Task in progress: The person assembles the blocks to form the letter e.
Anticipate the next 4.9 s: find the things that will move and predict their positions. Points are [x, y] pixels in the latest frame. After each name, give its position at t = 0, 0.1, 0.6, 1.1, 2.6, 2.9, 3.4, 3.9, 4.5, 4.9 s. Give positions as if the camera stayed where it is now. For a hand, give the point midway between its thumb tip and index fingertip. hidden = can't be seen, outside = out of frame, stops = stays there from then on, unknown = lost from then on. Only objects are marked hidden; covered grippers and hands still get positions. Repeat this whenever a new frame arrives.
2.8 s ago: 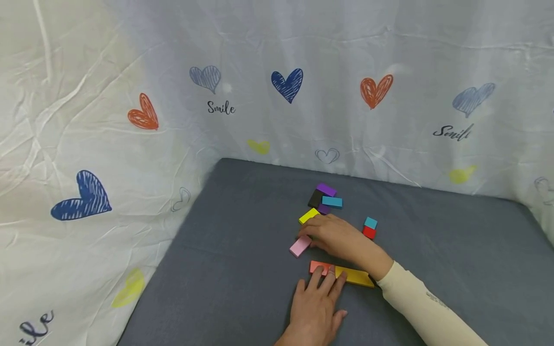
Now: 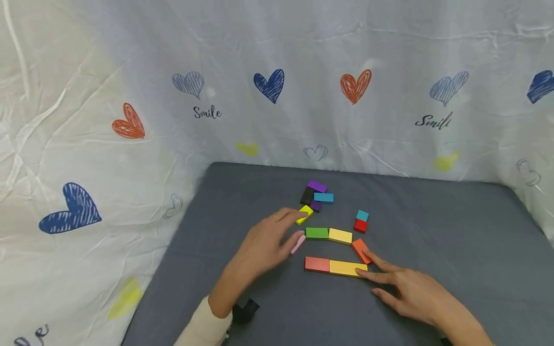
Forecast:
bright yellow rectangular block: [305, 214] [305, 214] [303, 214] [298, 214] [283, 264] [284, 269] stops
left hand: [303, 226] [300, 217] [303, 215] [296, 215] [279, 267] [282, 271] stops

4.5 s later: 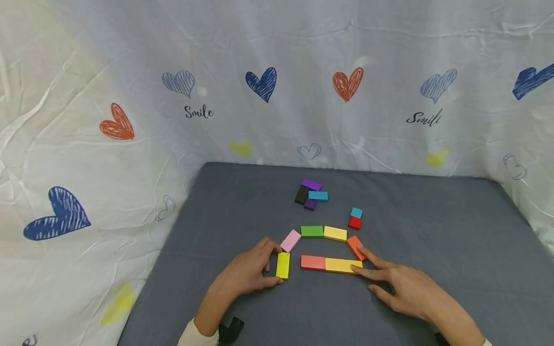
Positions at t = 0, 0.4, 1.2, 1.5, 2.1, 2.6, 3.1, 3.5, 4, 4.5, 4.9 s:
small red square block: [355, 223] [355, 223] [355, 223] [355, 223] [355, 223] [356, 225] [360, 224] [347, 227] [321, 242] [305, 255] [297, 259]
left hand: [280, 269] [280, 269] [281, 239] [300, 224] [349, 219] [357, 224] [359, 226] [346, 230] [320, 244] [305, 257] [298, 260]

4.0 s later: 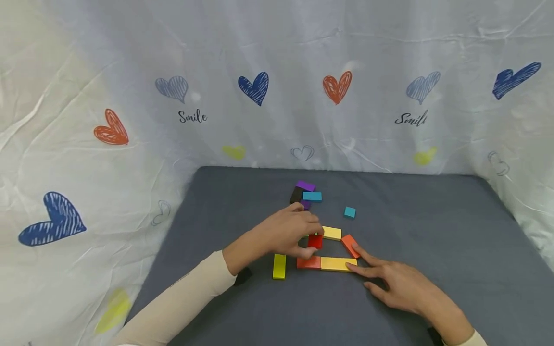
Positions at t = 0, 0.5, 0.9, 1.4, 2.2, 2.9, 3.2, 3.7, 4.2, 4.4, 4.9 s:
small red square block: [316, 241] [301, 254] [293, 259] stops
left hand: [315, 244] [300, 257] [294, 260] [292, 261] [291, 262] [293, 262] [294, 262] [297, 262] [302, 226] [298, 214] [300, 204]

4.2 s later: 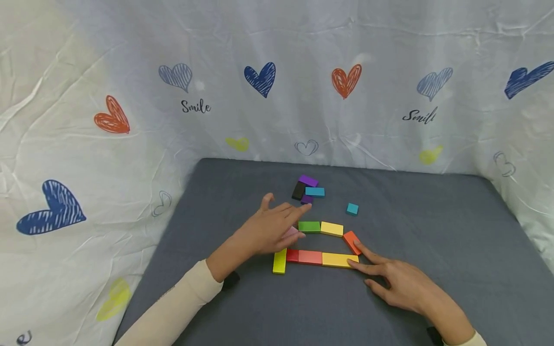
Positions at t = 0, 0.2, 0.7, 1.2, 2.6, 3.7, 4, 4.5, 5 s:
black rectangular block: [299, 190] [299, 190] [299, 190] [299, 190] [298, 191] [301, 218] [303, 232] [292, 260] [280, 280]
left hand: [305, 222] [301, 210] [304, 199] [303, 192] [299, 191] [302, 218] [304, 234] [293, 262] [279, 282]

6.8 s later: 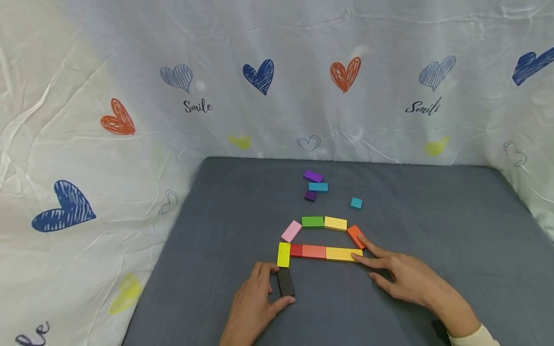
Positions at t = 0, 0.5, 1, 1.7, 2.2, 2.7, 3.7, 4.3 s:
left hand: [284, 288] [283, 288] [284, 287] [256, 239] [273, 217] [304, 202] [320, 182] [322, 184]

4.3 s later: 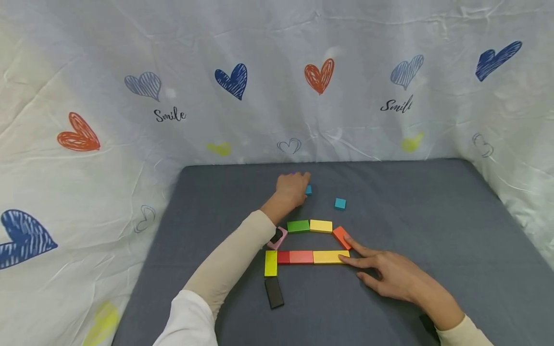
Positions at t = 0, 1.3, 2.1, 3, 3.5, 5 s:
light blue rectangular block: [308, 189] [310, 255] [302, 327] [293, 323] stops
left hand: [305, 187] [313, 257] [307, 330] [297, 329] stops

